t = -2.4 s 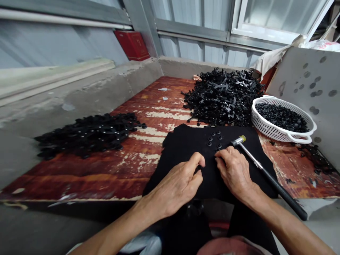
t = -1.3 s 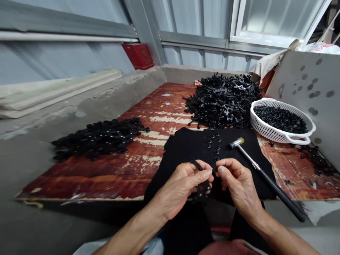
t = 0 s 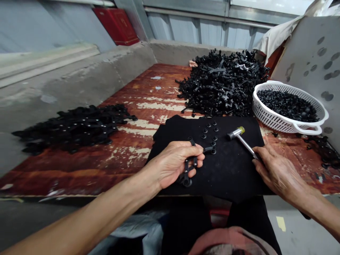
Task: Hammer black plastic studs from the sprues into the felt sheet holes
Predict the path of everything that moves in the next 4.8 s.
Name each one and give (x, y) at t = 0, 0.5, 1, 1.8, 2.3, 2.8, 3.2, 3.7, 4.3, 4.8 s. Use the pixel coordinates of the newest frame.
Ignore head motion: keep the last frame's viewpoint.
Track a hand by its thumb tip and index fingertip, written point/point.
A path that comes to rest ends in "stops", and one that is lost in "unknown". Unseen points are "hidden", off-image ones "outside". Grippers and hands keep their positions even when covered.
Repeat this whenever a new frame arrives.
mallet with yellow tip and black handle: (262, 164) (262, 163) (264, 168) (257, 174) (261, 170) (250, 168) (248, 171) (260, 170) stops
black plastic multi-armed sprue piece: (193, 162) (193, 162) (195, 162) (195, 166) (195, 165) (195, 164) (195, 163) (202, 158) (205, 151) (205, 154)
left hand: (204, 151)/(202, 152) (205, 151)/(202, 152) (206, 151)/(202, 153) (205, 153)/(203, 156) (203, 153)/(202, 155) (203, 153)/(202, 156) (204, 152)/(203, 154) (204, 150)/(198, 161) (206, 142)/(202, 151) (206, 144)/(203, 153)
right hand: (257, 159)/(252, 155) (256, 159)/(252, 154) (255, 166)/(253, 166) (255, 179)/(244, 159) (260, 180)/(250, 150) (256, 181)/(238, 154) (257, 183)/(241, 157) (254, 167)/(249, 151) stops

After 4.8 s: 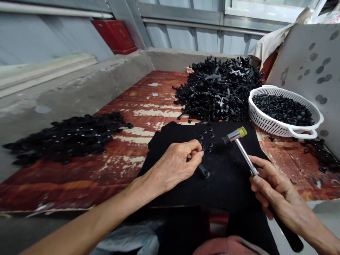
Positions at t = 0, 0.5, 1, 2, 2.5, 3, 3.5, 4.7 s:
mallet with yellow tip and black handle: (257, 176) (257, 177) (257, 177) (257, 178) (245, 166) (243, 168) (255, 170) (253, 170)
right hand: (252, 174)/(246, 159) (253, 174)/(246, 159) (252, 175)/(246, 160) (252, 176)/(245, 160) (248, 177)/(233, 152) (246, 175)/(231, 151) (252, 170)/(246, 150) (251, 171)/(244, 150)

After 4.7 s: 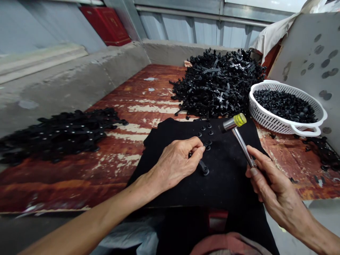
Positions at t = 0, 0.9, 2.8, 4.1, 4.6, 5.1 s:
mallet with yellow tip and black handle: (254, 169) (247, 168) (248, 168) (250, 165) stops
left hand: (202, 148)/(200, 157) (201, 148)/(200, 157) (156, 107)/(155, 112) (184, 138)/(190, 141) (192, 137)/(196, 140) (200, 127)/(203, 127)
right hand: (251, 170)/(245, 148) (248, 177)/(233, 151) (245, 167)/(242, 150) (200, 137)/(198, 140) (203, 140)/(200, 137) (212, 129)/(209, 125)

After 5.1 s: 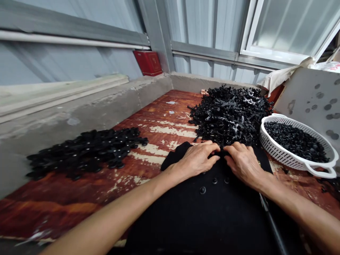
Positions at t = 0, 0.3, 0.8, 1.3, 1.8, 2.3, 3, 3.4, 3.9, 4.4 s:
mallet with yellow tip and black handle: (263, 201) (263, 201) (263, 201) (263, 201) (263, 201) (263, 201) (263, 201) (263, 201) (267, 202) (271, 202)
black plastic multi-armed sprue piece: hidden hidden hidden (202, 142) (211, 192) (223, 194) (220, 201) (195, 219) (187, 200) (190, 194)
left hand: (216, 156)/(218, 154) (209, 160)/(209, 162) (197, 130)/(198, 128) (201, 145)/(197, 149) (188, 204)/(202, 204) (187, 224)/(187, 201) (189, 213)/(184, 188) (213, 219)/(208, 214) (198, 202)/(186, 193) (195, 193)/(183, 192)
right hand: (227, 157)/(223, 153) (223, 164)/(220, 163) (240, 160)/(233, 160) (231, 152)/(229, 136) (223, 198)/(216, 186) (233, 198)/(223, 188) (227, 198)/(227, 192) (213, 207)/(213, 203) (262, 205)/(259, 188) (267, 205)/(260, 188)

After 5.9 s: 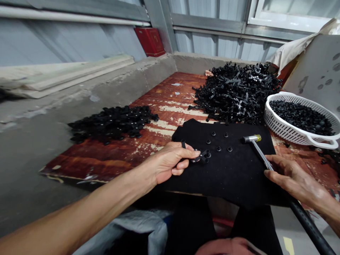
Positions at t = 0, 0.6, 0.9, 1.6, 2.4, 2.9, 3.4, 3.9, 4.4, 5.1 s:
mallet with yellow tip and black handle: (273, 172) (272, 172) (272, 172) (248, 172) (247, 170) (250, 169) (258, 174) stops
right hand: (265, 171)/(256, 162) (265, 170)/(257, 161) (265, 171)/(257, 162) (249, 180)/(235, 156) (250, 185)/(236, 157) (250, 185)/(238, 155) (257, 183)/(255, 155) (257, 180)/(255, 153) unknown

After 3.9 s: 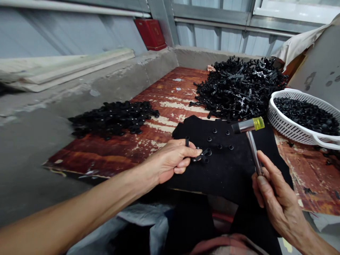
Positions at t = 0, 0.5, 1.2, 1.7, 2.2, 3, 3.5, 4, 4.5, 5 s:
mallet with yellow tip and black handle: (260, 174) (260, 174) (260, 174) (254, 173) (248, 172) (249, 170) (249, 171) (244, 171) (243, 172) (247, 170)

